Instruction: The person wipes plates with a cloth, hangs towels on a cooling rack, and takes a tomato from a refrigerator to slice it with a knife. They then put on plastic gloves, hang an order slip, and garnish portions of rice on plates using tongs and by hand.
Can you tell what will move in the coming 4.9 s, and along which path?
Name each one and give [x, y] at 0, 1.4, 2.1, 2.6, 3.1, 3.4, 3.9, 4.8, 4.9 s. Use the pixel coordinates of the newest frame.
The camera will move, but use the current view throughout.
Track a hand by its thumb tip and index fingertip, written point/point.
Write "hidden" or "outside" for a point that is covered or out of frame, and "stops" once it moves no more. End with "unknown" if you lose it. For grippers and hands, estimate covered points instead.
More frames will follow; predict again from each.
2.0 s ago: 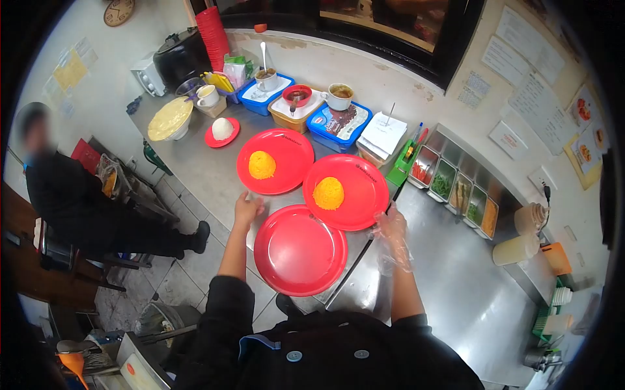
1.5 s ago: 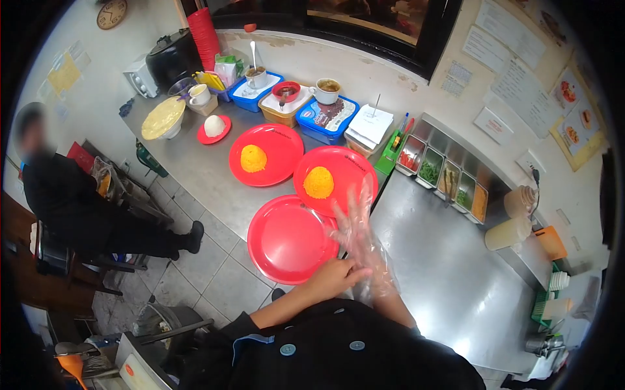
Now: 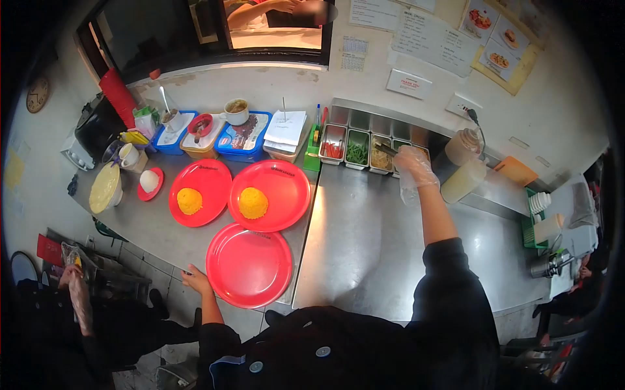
metal tongs: [388, 149] [402, 136] [325, 140] [287, 171] [289, 167] [300, 171] [295, 165] [381, 156] [382, 160]
pinch of pale shredded garnish: hidden [385, 128] [297, 133] [271, 173] [280, 178] stops
left hand: [189, 261]/[181, 268] [189, 262]/[182, 268] [190, 262]/[181, 268] [190, 263]/[182, 269] [249, 234]/[260, 218] [251, 235]/[266, 222] [210, 240]/[209, 229] [285, 265]/[283, 242] [285, 274]/[279, 248]
right hand: [399, 156]/[400, 157] [419, 146]/[420, 143] [342, 149]/[343, 142] [301, 172]/[303, 173] [302, 167]/[304, 167] [312, 171]/[312, 168] [307, 170]/[308, 168] [384, 165]/[389, 166] [395, 184]/[402, 184]

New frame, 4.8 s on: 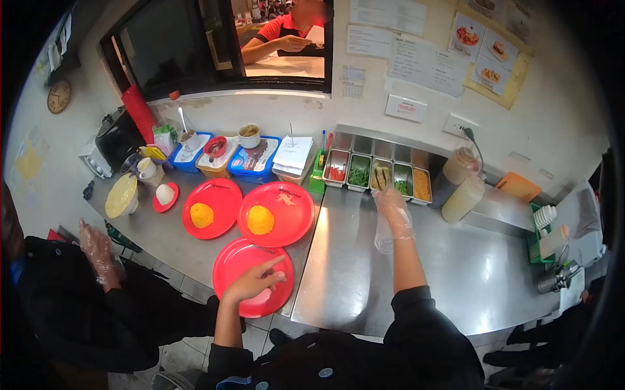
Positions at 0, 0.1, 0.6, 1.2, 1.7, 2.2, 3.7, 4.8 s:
handwritten order slip: [315, 35] [315, 35] [315, 35] [315, 35] [315, 35] [315, 35] [307, 172] [407, 215]
left hand: [283, 272]/[284, 253] [283, 281]/[280, 258] [314, 315]/[320, 303] [323, 317]/[323, 306] [315, 301]/[313, 290] [299, 174]/[298, 164] [286, 157]/[300, 145] [388, 197]/[399, 188]
right hand: [381, 185]/[387, 187] [391, 203]/[399, 203] [433, 350]/[431, 351] unknown

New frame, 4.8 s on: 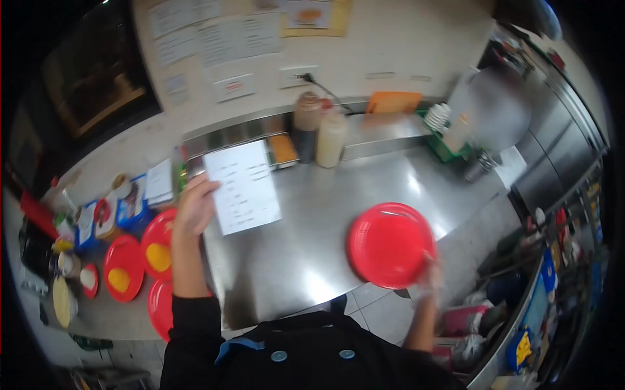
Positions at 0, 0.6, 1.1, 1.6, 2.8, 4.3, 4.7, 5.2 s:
handwritten order slip: [242, 187] [345, 134] [347, 121] [344, 111] [318, 94] hidden hidden hidden
empty red plate: [392, 246] [346, 218] [346, 218] [346, 218] [346, 218] [346, 218] [344, 212] [335, 226]
grey cloth: hidden hidden hidden hidden [356, 203] [377, 192] [356, 220] [409, 222]
left hand: [217, 181]/[226, 167] [307, 126]/[312, 126] [315, 112]/[320, 113] [308, 95]/[310, 96] [284, 53]/[294, 56] [320, 245]/[318, 232] [312, 242]/[315, 240] [306, 243]/[304, 237]
right hand: [428, 251]/[429, 243] [472, 114]/[472, 104] unknown

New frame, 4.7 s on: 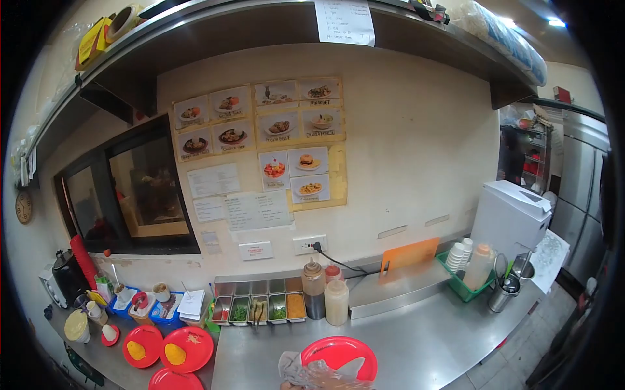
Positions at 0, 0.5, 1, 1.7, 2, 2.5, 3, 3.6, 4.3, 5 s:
empty red plate: [338, 365] [328, 375] [330, 373] [332, 374] [330, 377] [331, 376] [327, 379] [317, 377] [126, 385] [128, 376]
grey cloth: [320, 374] [361, 381] [346, 380] [355, 389] [332, 389] [354, 354] [355, 363] [339, 361] [311, 349] [311, 349]
left hand: [300, 384]/[304, 383] [296, 384]/[298, 379] [298, 389]/[295, 378] [299, 389]/[296, 378] [298, 389]/[294, 379] [284, 387]/[284, 385] [300, 388]/[296, 384] [300, 388]/[284, 374] outside/[102, 387] [109, 375]/[109, 375]
right hand: outside/[310, 381] [348, 368]/[342, 356] [345, 378]/[339, 362] outside/[341, 388] outside/[308, 378] [347, 348]/[351, 336] [348, 372]/[340, 360] [316, 375]/[309, 372] [214, 367]/[209, 364] [144, 354]/[150, 359]

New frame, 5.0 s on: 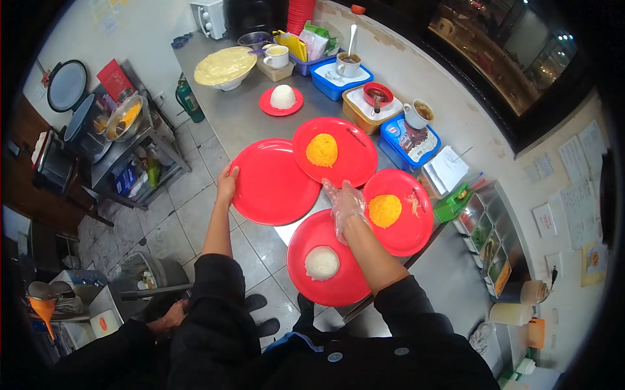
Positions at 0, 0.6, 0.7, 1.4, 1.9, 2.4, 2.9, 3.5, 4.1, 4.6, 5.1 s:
metal tongs: [488, 253] [488, 253] [488, 253] [499, 259] [504, 259] [515, 252] [397, 144] [366, 135] [372, 147] [515, 255] [434, 231]
pinch of pale shredded garnish: hidden hidden hidden hidden hidden [511, 235] [373, 137] [350, 139] stops
left hand: [237, 163]/[235, 158] [243, 243]/[245, 245] [263, 285]/[264, 286] [293, 311]/[292, 310] [292, 290]/[291, 288] [293, 292]/[293, 291] [279, 297]/[279, 294] [274, 291]/[274, 289] [272, 295]/[272, 293] [284, 292]/[283, 291] [293, 294]/[291, 294]
right hand: [341, 179]/[338, 185] [473, 246]/[470, 249] [512, 257]/[511, 262] [514, 271]/[513, 270] [513, 273]/[516, 269] [523, 268]/[527, 263] [418, 155]/[419, 149] [381, 138]/[384, 138] [391, 156]/[393, 151] [519, 263]/[520, 266] [446, 245]/[448, 238]

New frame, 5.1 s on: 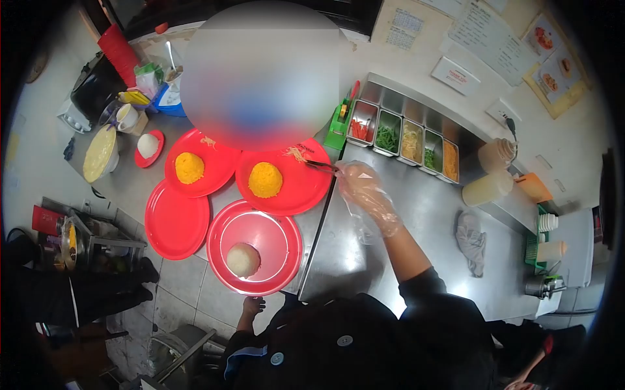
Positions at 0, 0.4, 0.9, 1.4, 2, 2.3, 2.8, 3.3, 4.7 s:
metal tongs: [321, 167] [410, 142] [412, 154] stops
right hand: [339, 174]/[338, 165] [406, 151]/[407, 147] [437, 145]/[436, 145] [441, 142]/[436, 136] [437, 152]/[441, 152] [444, 145]/[442, 145] [439, 146]/[438, 145] [450, 141]/[447, 138] [429, 151]/[428, 148]

